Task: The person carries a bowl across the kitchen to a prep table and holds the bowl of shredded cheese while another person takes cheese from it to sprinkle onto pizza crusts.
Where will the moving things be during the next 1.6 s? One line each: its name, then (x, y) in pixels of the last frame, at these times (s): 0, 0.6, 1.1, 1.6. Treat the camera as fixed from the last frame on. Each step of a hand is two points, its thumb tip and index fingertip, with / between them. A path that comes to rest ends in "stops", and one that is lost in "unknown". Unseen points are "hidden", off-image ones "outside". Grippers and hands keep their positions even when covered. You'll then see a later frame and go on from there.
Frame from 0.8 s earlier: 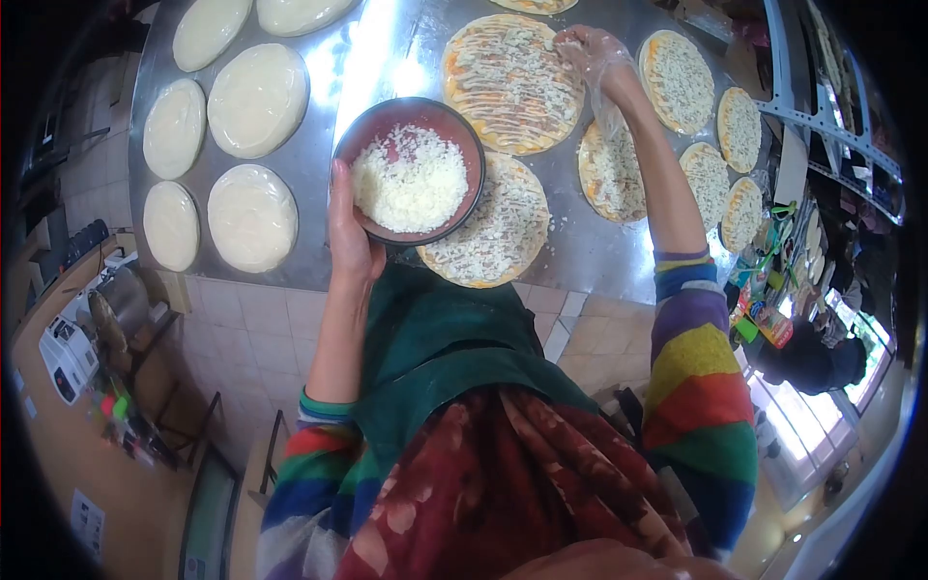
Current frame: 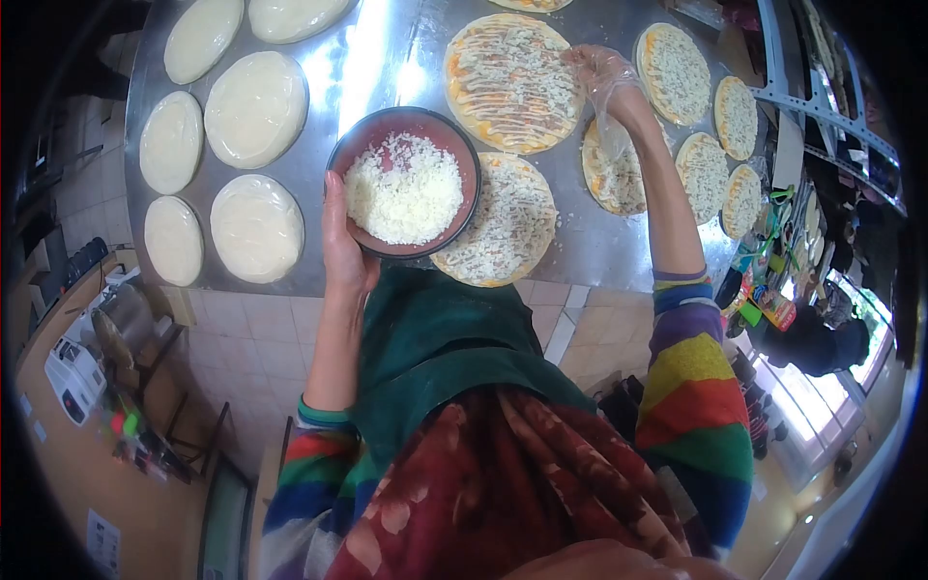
red-brown bowl of shredded cheese: hidden hidden (402, 175) (452, 163)
right hand: (577, 64)/(568, 56) (504, 68)/(498, 58) (530, 88)/(518, 79) (431, 194)/(429, 168)

